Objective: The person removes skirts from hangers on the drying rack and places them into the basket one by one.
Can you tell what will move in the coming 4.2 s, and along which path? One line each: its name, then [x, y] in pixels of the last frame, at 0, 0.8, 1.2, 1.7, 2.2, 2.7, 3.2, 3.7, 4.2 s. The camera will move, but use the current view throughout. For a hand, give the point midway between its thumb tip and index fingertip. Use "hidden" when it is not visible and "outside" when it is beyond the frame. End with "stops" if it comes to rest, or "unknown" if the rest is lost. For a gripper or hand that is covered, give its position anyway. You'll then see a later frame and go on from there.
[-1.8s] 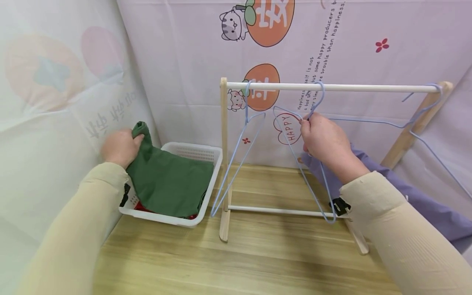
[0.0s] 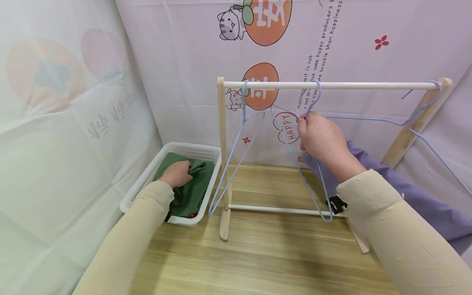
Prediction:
green skirt: [190, 188] [190, 193] [190, 194] [169, 175] stops
blue wire hanger: [303, 129] [304, 130] [303, 130] [303, 130] [302, 130] [301, 129] [301, 130] [298, 130] [288, 131]
left hand: [196, 172] [200, 177] [202, 176] [205, 170] [211, 153] [221, 129] [234, 131] [237, 135] [236, 138]
right hand: [305, 123] [305, 124] [304, 124] [304, 124] [303, 124] [303, 124] [302, 123] [299, 124] [290, 126]

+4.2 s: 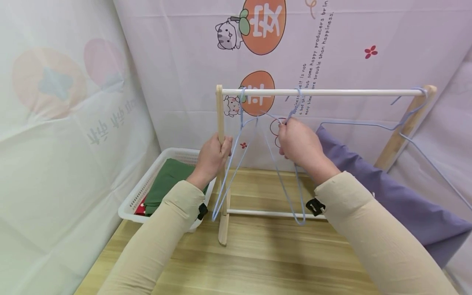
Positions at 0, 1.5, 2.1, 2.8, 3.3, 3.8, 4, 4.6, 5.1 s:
blue wire hanger: [284, 135] [253, 136] [247, 137] [248, 136] [257, 136] [263, 140] stops
right hand: [286, 131] [255, 130] [248, 130] [249, 129] [256, 122] [284, 117] [301, 117] [356, 113] [394, 117]

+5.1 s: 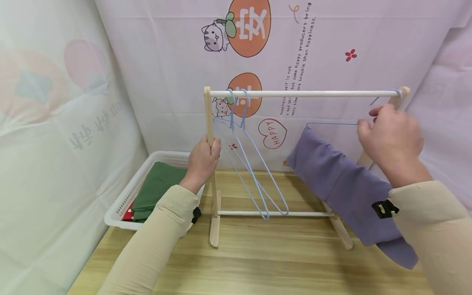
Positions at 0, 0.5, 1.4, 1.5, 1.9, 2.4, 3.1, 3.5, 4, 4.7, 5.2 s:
blue wire hanger: [375, 124] [377, 130] [376, 131] [376, 132] [372, 133] [363, 133] [360, 133] [354, 132] [349, 132] [343, 131] [330, 131]
purple skirt: [348, 190] [350, 191] [352, 196] [352, 196] [348, 197] [342, 196] [338, 194] [331, 193] [325, 193] [321, 196] [310, 197]
right hand: [373, 117] [389, 131] [386, 142] [385, 141] [378, 139] [367, 137] [365, 132] [357, 133] [351, 132] [342, 132] [331, 130]

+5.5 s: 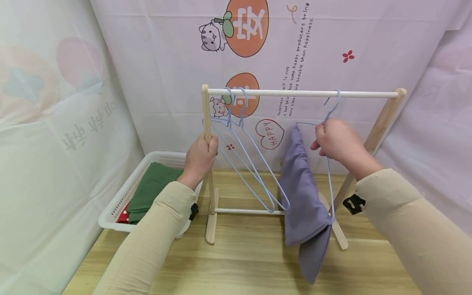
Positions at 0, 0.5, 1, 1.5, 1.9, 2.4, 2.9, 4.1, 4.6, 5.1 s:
blue wire hanger: [322, 131] [315, 131] [309, 130] [303, 130] [298, 130] [294, 131] [293, 130] [282, 130] [278, 130] [275, 130]
purple skirt: [303, 198] [298, 199] [294, 199] [289, 199] [285, 199] [282, 198] [279, 198] [271, 197] [268, 197] [266, 197]
right hand: [322, 130] [314, 130] [308, 131] [303, 131] [298, 130] [294, 131] [292, 131] [282, 130] [278, 131] [276, 131]

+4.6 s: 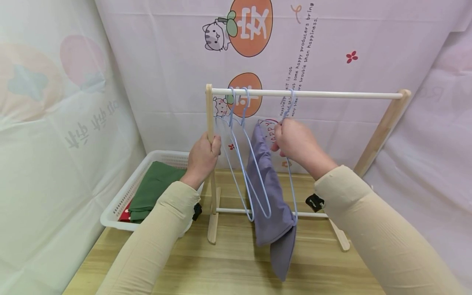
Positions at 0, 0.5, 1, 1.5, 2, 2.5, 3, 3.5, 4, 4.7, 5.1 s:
left hand: [222, 141] [223, 141] [224, 142] [218, 140] [208, 151] [224, 171] [240, 186] [247, 190] [251, 189] [254, 189] [252, 194]

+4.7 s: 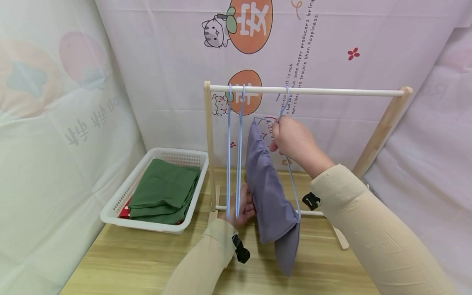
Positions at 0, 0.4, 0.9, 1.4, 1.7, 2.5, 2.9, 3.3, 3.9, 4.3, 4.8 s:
purple skirt: [271, 196] [270, 196] [268, 196] [265, 197] [264, 197] [262, 197] [262, 198] [264, 201] [266, 204] [267, 206] [267, 210]
left hand: [253, 187] [251, 192] [249, 190] [244, 185] [239, 180] [234, 184] [234, 187] [235, 185] [237, 186] [239, 190] [235, 194]

